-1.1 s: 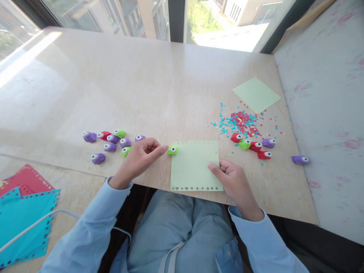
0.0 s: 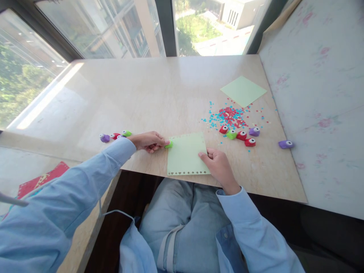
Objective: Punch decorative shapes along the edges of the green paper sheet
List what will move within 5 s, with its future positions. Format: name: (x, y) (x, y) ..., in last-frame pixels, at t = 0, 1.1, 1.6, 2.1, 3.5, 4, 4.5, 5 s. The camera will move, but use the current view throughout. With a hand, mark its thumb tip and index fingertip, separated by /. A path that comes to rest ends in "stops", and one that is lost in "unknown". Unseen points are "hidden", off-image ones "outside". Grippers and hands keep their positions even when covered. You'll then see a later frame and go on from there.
light green paper sheet with punched edges: (187, 154) (187, 155) (186, 156) (187, 157) (196, 157) stops
green craft punch: (169, 144) (168, 144) (168, 144) (149, 144) (146, 138) stops
left hand: (173, 146)/(160, 147) (165, 148)/(162, 143) (163, 146)/(159, 142) (151, 142)/(149, 136) (180, 151)/(182, 145) stops
right hand: (200, 153)/(200, 159) (200, 154)/(201, 160) (201, 155)/(203, 161) (201, 156)/(205, 162) (220, 159)/(221, 152) (236, 142)/(237, 134) (234, 137)/(233, 134) (224, 139)/(226, 137)

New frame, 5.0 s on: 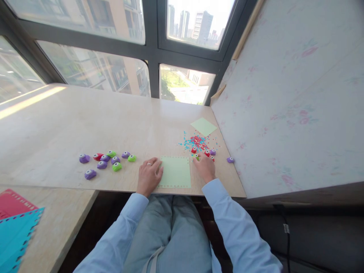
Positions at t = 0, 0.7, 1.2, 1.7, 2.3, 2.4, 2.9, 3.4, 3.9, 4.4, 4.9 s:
green craft punch: (197, 158) (196, 168) (193, 163) (192, 163) (192, 164) (192, 164) (191, 163) (190, 168) stops
left hand: (161, 167)/(162, 162) (164, 164)/(163, 158) (189, 174)/(186, 160) (189, 175)/(186, 159) (189, 176)/(186, 162) (189, 176)/(187, 162) (189, 176)/(186, 162) (184, 170)/(186, 161) stops
right hand: (195, 158)/(197, 157) (198, 170)/(195, 165) (195, 165)/(193, 160) (195, 164)/(192, 160) (196, 164)/(192, 161) (196, 164)/(192, 161) (194, 164)/(191, 161) (192, 169)/(191, 164) stops

